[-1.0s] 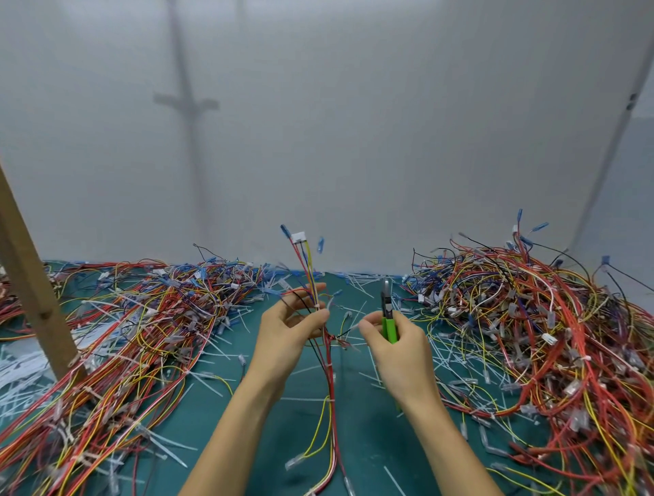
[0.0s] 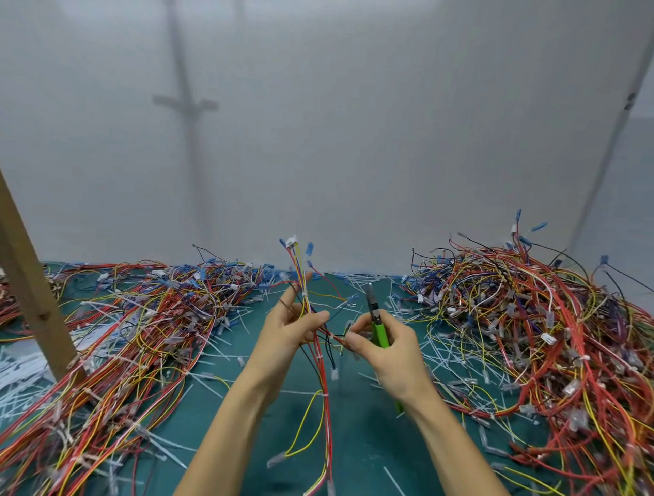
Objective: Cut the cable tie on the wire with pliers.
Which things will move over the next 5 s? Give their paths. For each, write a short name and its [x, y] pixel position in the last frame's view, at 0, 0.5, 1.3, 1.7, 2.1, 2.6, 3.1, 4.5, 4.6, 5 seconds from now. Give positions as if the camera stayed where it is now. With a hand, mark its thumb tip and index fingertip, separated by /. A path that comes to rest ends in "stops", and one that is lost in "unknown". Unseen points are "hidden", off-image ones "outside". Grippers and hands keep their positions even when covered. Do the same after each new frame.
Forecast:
red and yellow wire harness: [321, 368] [325, 369] [331, 370] [339, 375] [358, 380] [335, 378] [329, 375] [330, 378] [313, 368] [183, 213]
green-handled cutting pliers: [380, 331] [383, 332] [399, 328] [362, 343] [384, 338] [414, 338] [390, 344] [367, 344] [370, 343] [393, 370]
left hand: [333, 315]/[318, 275] [345, 323]/[307, 287] [327, 317]/[303, 294] [315, 324]/[311, 289] [330, 322]/[326, 315] [317, 321]/[312, 314] [325, 321]/[308, 307] [331, 329]/[295, 296] [296, 313]/[270, 273] [171, 216]/[190, 166]
right hand: [344, 339]/[354, 333] [353, 324]/[362, 325] [370, 311]/[377, 303] [328, 345]/[336, 340] [349, 334]/[355, 328] [388, 323]/[390, 323] [361, 335]/[364, 334] [333, 345]/[347, 345] [344, 324]/[346, 341] [361, 350]/[382, 350]

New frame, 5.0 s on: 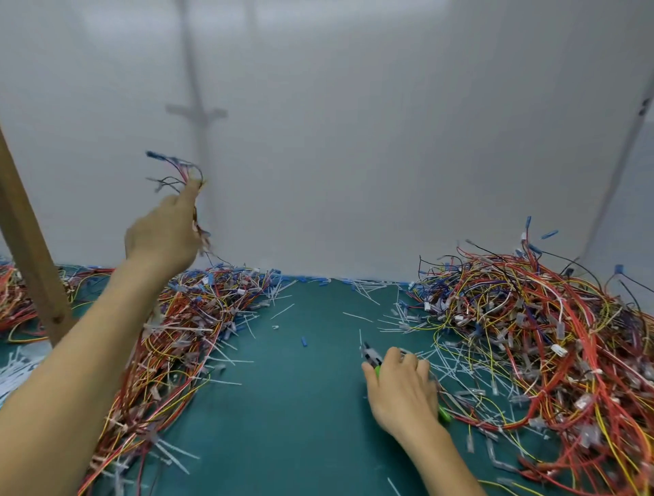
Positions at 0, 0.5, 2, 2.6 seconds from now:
red and yellow wire harness: [192, 220] [147, 335] hidden hidden
left hand: [180, 222]/[199, 174] [172, 306]/[158, 282] [229, 335]/[236, 329] [262, 348]/[250, 341]
right hand: [366, 358]/[388, 358] [360, 366]/[380, 358] [359, 395]/[377, 389] [359, 360]/[374, 360]

